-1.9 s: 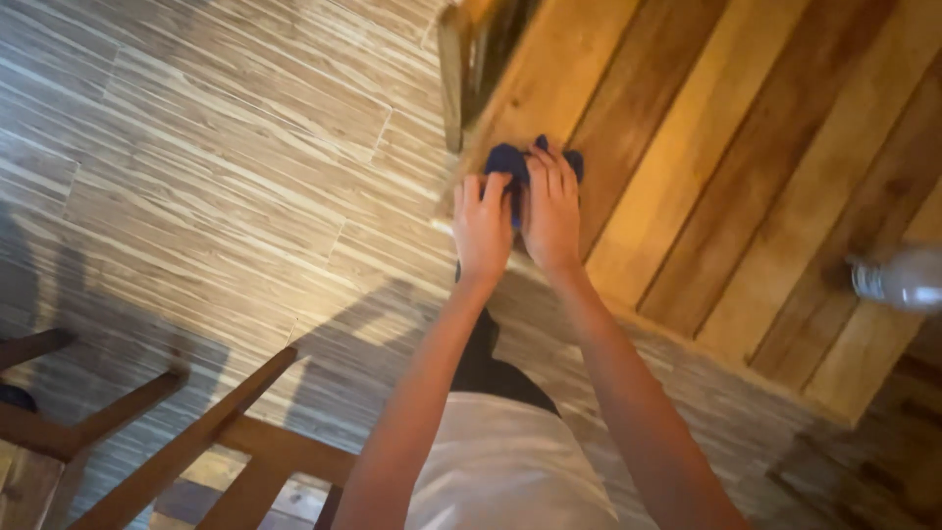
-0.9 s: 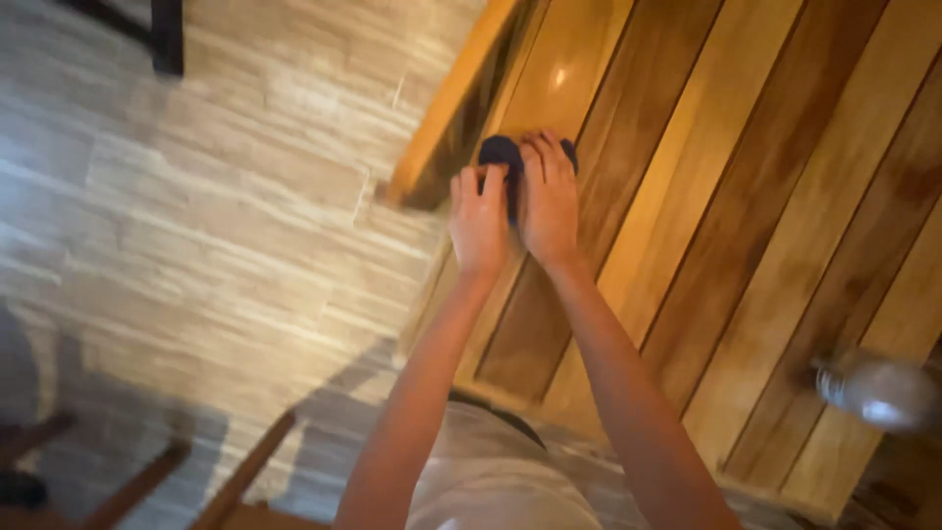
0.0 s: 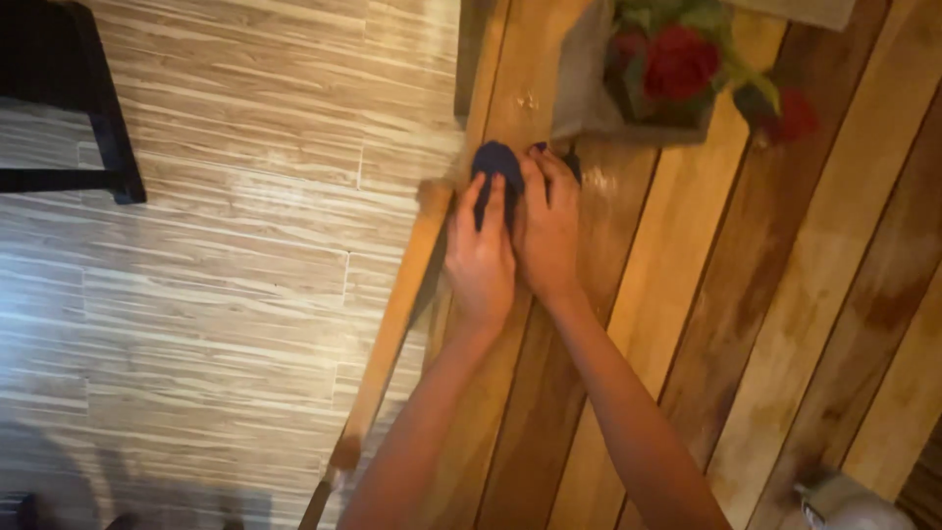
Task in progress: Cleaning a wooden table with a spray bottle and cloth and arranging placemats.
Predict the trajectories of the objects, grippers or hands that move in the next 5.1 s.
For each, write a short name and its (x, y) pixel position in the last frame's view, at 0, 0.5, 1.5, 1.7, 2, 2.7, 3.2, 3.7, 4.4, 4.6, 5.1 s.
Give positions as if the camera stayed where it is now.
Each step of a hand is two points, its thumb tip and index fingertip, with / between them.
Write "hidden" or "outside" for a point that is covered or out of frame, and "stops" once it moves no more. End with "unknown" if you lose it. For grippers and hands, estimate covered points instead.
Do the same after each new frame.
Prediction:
dark blue cloth: (509, 169) (535, 339) (668, 383) (699, 335) (728, 274) (704, 324) (649, 459) outside outside outside (397, 354)
left hand: (499, 220)/(498, 178) (524, 377)/(526, 348) (645, 408)/(663, 387) (673, 358)/(692, 339) (703, 301)/(728, 274) (681, 354)/(699, 331) (629, 478)/(643, 468) outside outside outside (376, 375)/(376, 341)
right hand: (524, 195)/(526, 157) (545, 355)/(550, 331) (671, 398)/(686, 374) (702, 349)/(718, 326) (726, 286)/(749, 258) (705, 344)/(720, 316) (652, 468)/(662, 449) outside outside outside (413, 376)/(442, 363)

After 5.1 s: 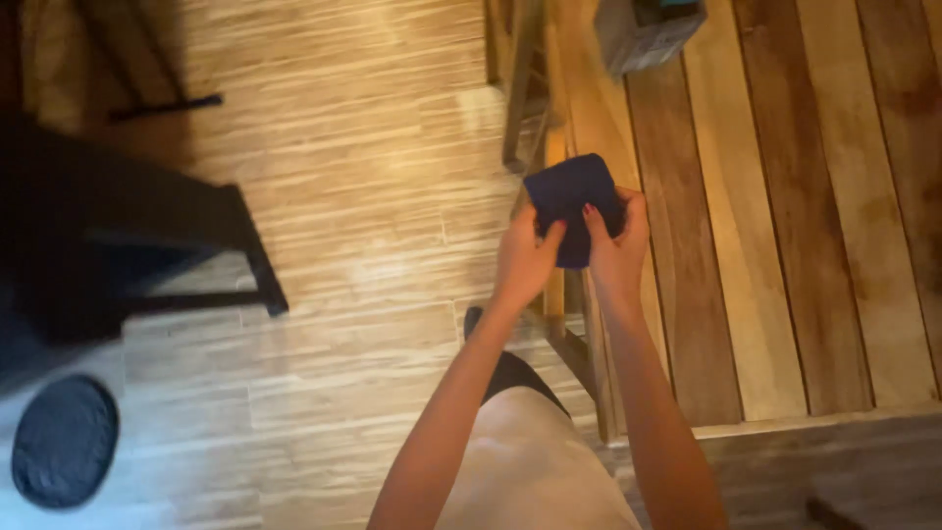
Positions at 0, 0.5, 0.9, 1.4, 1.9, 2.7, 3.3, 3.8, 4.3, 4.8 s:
dark blue cloth: (573, 200) (603, 128) (574, 44) (608, 23) (633, 106) (603, 70) (678, 162) (718, 212) (691, 143) (651, 2)
wooden planter with red roses: (648, 29) (648, 29) (648, 29) (648, 29) (648, 29) outside (769, 131) (797, 201) stops
left hand: (562, 223)/(553, 206) (573, 90)/(577, 73) (563, 48)/(569, 22) (600, 31)/(613, 6) (627, 89)/(644, 86) (632, 27)/outside (722, 143)/(760, 119) (734, 206)/(754, 180) (664, 141)/(688, 131) outside
right hand: (590, 206)/(606, 191) (606, 139)/(634, 127) (566, 63)/(590, 50) (598, 67)/(619, 51) (625, 127)/(643, 131) (631, 36)/(657, 34) (720, 149)/(741, 157) (715, 216)/(757, 217) (663, 163)/(718, 156) (624, 20)/outside

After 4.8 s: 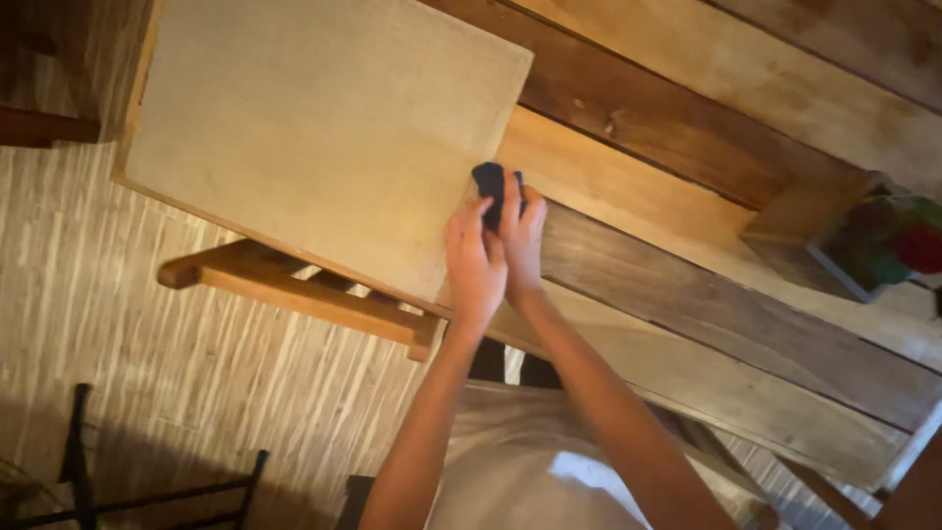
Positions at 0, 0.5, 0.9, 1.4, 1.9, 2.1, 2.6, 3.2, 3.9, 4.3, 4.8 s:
dark blue cloth: (493, 191) (626, 182) (540, 123) (688, 94) (557, 84) (626, 126) (667, 215) (756, 357) outside outside outside
left hand: (487, 233)/(487, 202) (554, 183)/(560, 146) (540, 108)/(542, 71) (582, 72)/(589, 34) (559, 62)/(561, 28) (587, 126)/(593, 98) (646, 214)/(645, 199) (745, 350)/(723, 327) outside outside outside
right hand: (488, 219)/(513, 174) (615, 205)/(660, 166) (541, 144)/(564, 103) (676, 118)/(727, 75) (556, 103)/(573, 56) (628, 149)/(665, 105) (668, 212)/(684, 213) (761, 383)/(790, 363) outside outside outside

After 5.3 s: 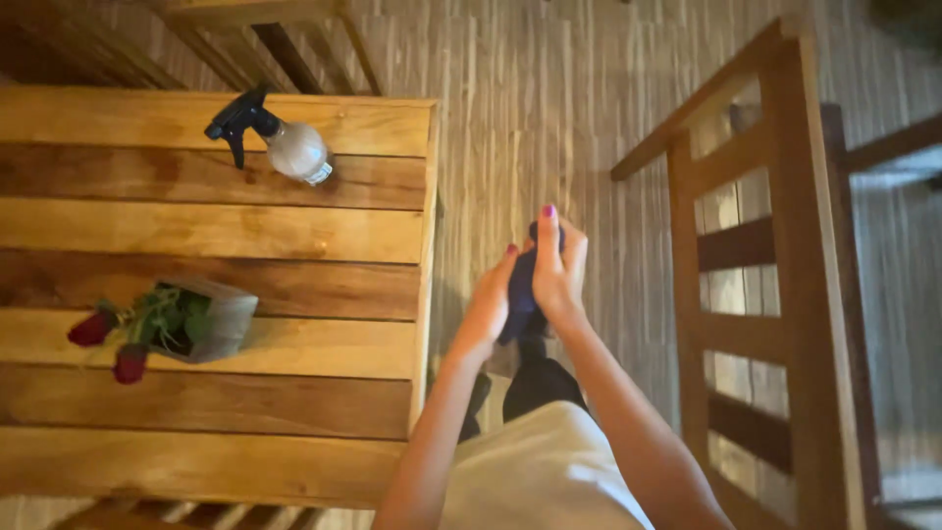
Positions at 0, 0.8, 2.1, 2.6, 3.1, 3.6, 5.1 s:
dark blue cloth: (524, 287) (490, 157) (297, 212) (216, 213) (122, 213) (180, 218) (294, 35)
left hand: (508, 253)/(539, 259) (465, 134)/(487, 156) (294, 223)/(278, 238) (242, 229)/(232, 225) (149, 227)/(114, 220) (203, 228)/(180, 222) (310, 36)/(295, 51)
right hand: (548, 212)/(532, 238) (483, 81)/(484, 125) (314, 215)/(273, 176) (261, 229)/(217, 210) (169, 227)/(130, 212) (219, 224)/(198, 213) (332, 56)/(315, 29)

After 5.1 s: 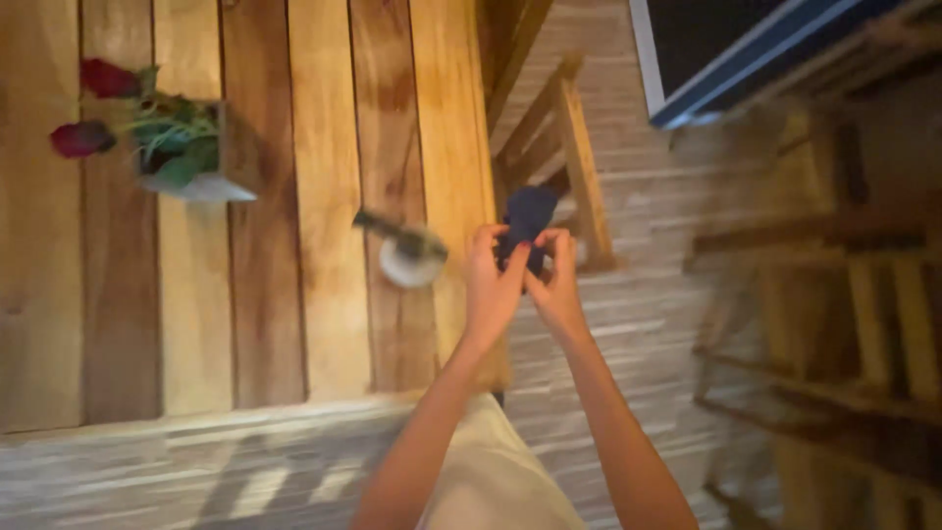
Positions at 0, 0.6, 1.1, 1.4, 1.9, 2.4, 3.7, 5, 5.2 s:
dark blue cloth: (525, 225) (460, 106) (392, 40) (415, 128) (379, 51) (423, 111) outside outside outside
left hand: (523, 246)/(506, 230) (461, 131)/(449, 124) (399, 131)/(364, 134) (386, 141)/(352, 150) (403, 139)/(372, 142) (430, 135)/(400, 139) outside outside outside
right hand: (515, 262)/(539, 244) (467, 123)/(455, 76) (403, 63)/(366, 25) (393, 168)/(366, 162) (405, 62)/(370, 39) (444, 102)/(416, 104) outside outside outside

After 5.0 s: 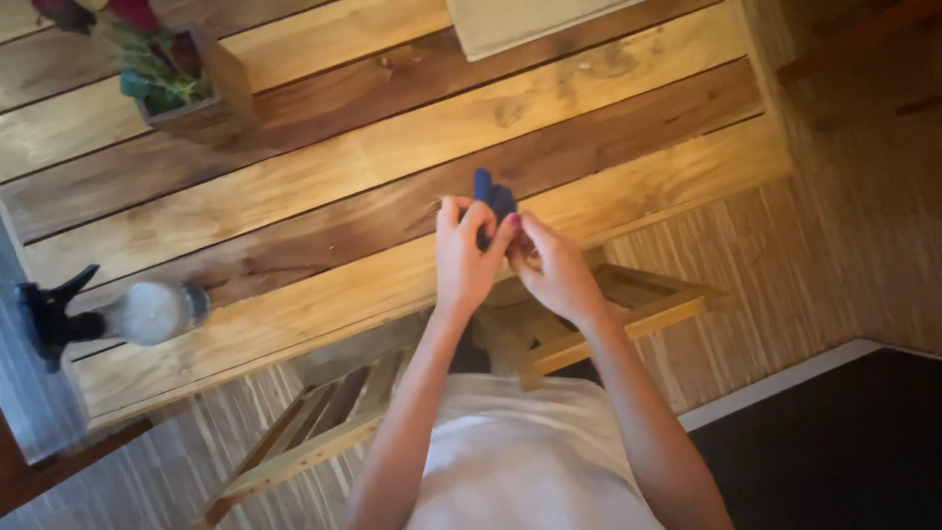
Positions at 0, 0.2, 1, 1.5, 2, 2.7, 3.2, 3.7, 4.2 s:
dark blue cloth: (493, 206) (530, 202) (670, 151) (583, 90) (577, 77) (577, 83) (583, 115) (611, 214) (630, 279)
stack of beige placemats: (530, 18) (530, 18) (530, 18) (530, 18) outside outside (565, 0) (579, 79) (603, 139)
left hand: (510, 222)/(489, 233) (536, 209)/(517, 218) (670, 118)/(664, 113) (576, 47)/(562, 23) (564, 41)/outside (560, 34)/(557, 6) (560, 73)/(562, 51) (592, 163)/(590, 150) (621, 226)/(619, 212)
right hand: (510, 249)/(508, 221) (567, 222)/(567, 203) (686, 117)/(675, 104) (595, 42)/(587, 19) (587, 8)/outside (592, 12)/outside (598, 55)/(586, 40) (624, 157)/(607, 144) (647, 214)/(626, 199)

